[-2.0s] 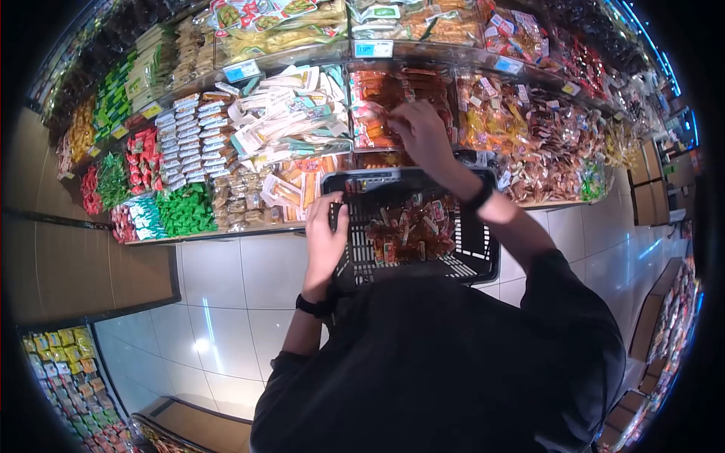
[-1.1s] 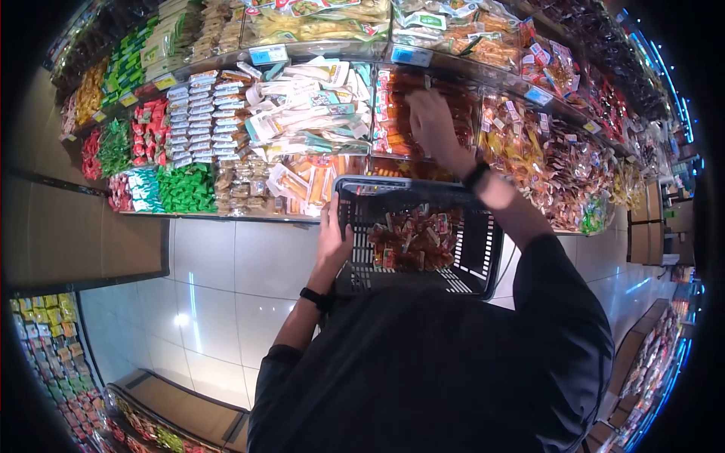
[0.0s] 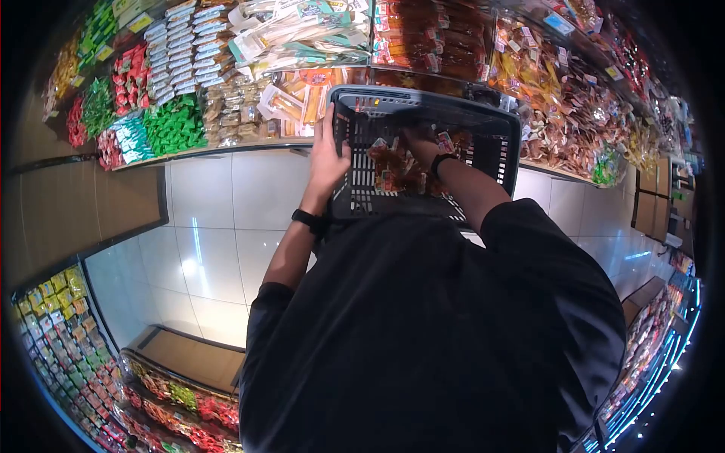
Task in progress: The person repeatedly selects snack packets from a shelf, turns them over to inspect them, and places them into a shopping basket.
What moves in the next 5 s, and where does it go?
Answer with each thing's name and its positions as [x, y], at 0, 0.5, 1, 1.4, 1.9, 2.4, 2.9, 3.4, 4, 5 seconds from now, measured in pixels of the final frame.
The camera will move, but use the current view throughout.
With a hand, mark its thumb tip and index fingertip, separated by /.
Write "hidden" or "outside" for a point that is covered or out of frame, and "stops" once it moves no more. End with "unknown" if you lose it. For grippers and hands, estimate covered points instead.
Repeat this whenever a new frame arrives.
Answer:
orange snack packet with red and white ends: hidden [387, 152] [330, 156] [331, 167] [368, 148] [355, 130] [360, 180] [344, 193] [340, 192] [347, 139]
orange snack packet with red and cream label: hidden hidden hidden [396, 159] [423, 171] [444, 122] [418, 148] [406, 167] [406, 169] [435, 57]
left hand: [343, 144]/[330, 103] [375, 151]/[365, 121] [328, 143]/[331, 132] [333, 156]/[339, 129] [405, 138]/[396, 126] [401, 126]/[387, 108] [430, 177]/[417, 116] [411, 197]/[434, 138] [398, 206]/[428, 133] [343, 101]/[365, 95]
right hand: [413, 148]/[402, 131] [391, 147]/[388, 142] [387, 175]/[388, 156] [392, 161]/[398, 152] [412, 185]/[406, 172] [440, 155]/[455, 135] [429, 181]/[441, 173] [417, 218]/[428, 221] [410, 221]/[417, 223] [449, 69]/[442, 56]

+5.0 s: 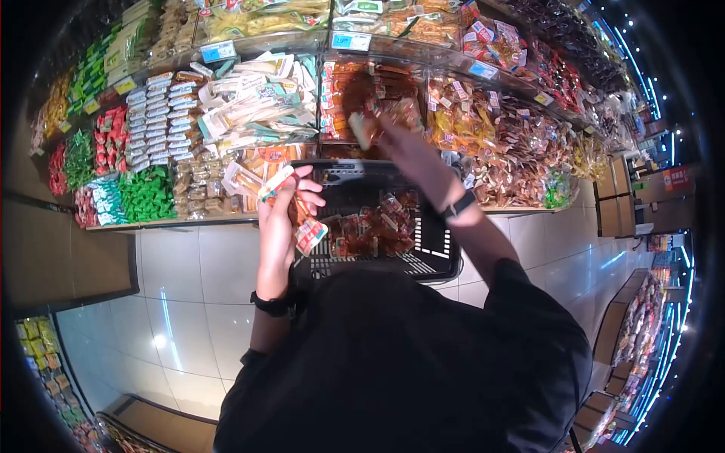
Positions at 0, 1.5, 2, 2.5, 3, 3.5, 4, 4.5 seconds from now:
orange snack packet with red and white ends: [296, 208] [326, 204] [316, 221] [308, 235] [305, 233] [307, 204] [383, 238] [382, 244]
left hand: [290, 176]/[309, 170] [304, 172]/[336, 165] [304, 201]/[328, 162] [261, 204]/[326, 164] [252, 201]/[315, 157] [291, 193]/[290, 180] [365, 276]/[347, 260] [367, 281]/[345, 262]
right hand: [381, 137]/[375, 126] [342, 220]/[340, 222] [334, 253]/[331, 246] [330, 281]/[329, 288] [335, 271]/[342, 280] [360, 209]/[359, 208] [379, 174]/[384, 189] [380, 180]/[377, 190]

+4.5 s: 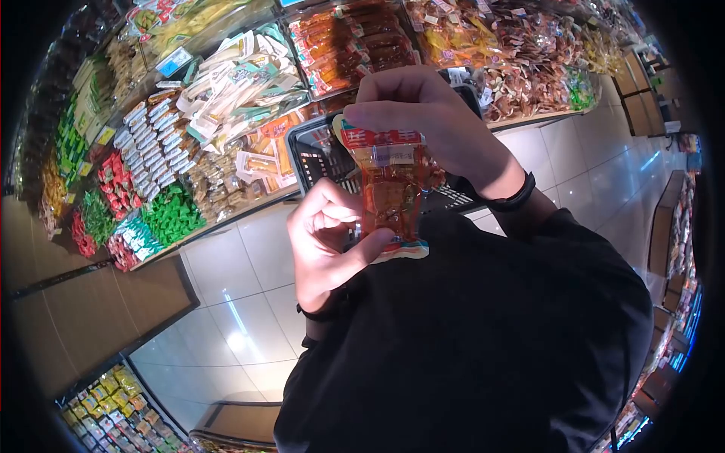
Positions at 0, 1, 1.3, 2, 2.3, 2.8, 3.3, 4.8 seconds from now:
orange snack packet with red and white ends: [387, 189] [344, 73] [326, 30] hidden hidden hidden hidden hidden
left hand: [388, 235]/[354, 221] [319, 156]/[301, 141] [324, 167]/[294, 145] [318, 167]/[295, 145] [318, 169]/[296, 144] [319, 167]/[298, 142] [318, 172]/[300, 145] [371, 190]/[368, 171]
right hand: [354, 115]/[359, 129] [350, 92]/[356, 91] [336, 38]/[332, 35] [331, 31]/[327, 27] [323, 34]/[314, 31] [412, 174]/[405, 156] [396, 169]/[391, 160] [365, 173]/[370, 171]

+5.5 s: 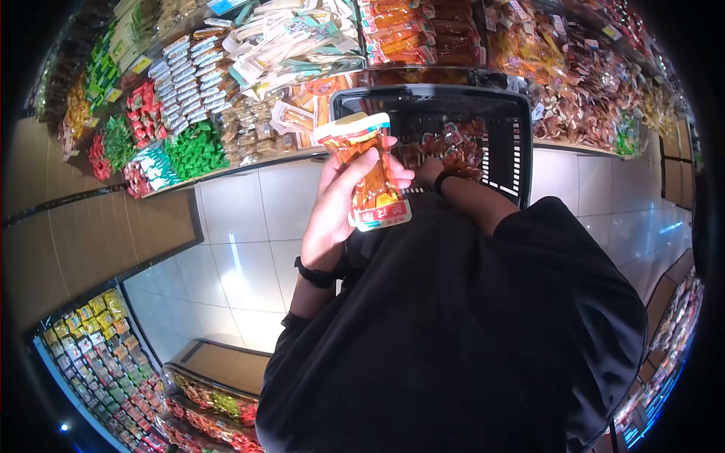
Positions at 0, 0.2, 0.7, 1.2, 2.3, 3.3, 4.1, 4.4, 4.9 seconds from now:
bunch of orange snack packets: [367, 170] [370, 169] [348, 172] [363, 155] hidden hidden hidden [119, 355] [350, 139]
left hand: [371, 152]/[389, 141] [373, 149]/[389, 143] [352, 155]/[358, 148] [374, 139]/[374, 129] [62, 332]/[43, 288] [72, 256]/[68, 205] [40, 155]/[72, 74] [117, 216]/[160, 144] [375, 110]/[372, 104]
right hand: [411, 175]/[421, 170] [409, 183]/[422, 170] [404, 181]/[415, 171] [401, 169]/[405, 162] unknown

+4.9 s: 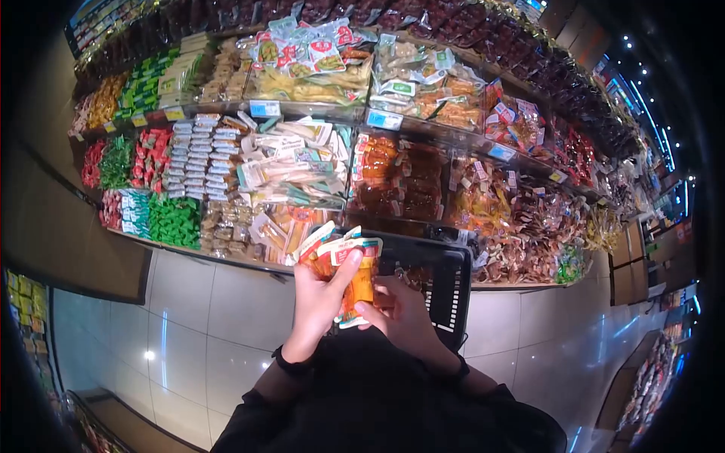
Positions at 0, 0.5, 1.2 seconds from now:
bunch of orange snack packets: [332, 267] [324, 254] [324, 273]
orange snack packet with red and teal label: [360, 281] [381, 255] [364, 266]
left hand: [355, 251]/[353, 246] [348, 254]/[346, 244] [355, 278]/[345, 242]
right hand: [358, 307]/[362, 283] [377, 284]/[389, 269] [360, 319]/[354, 321]

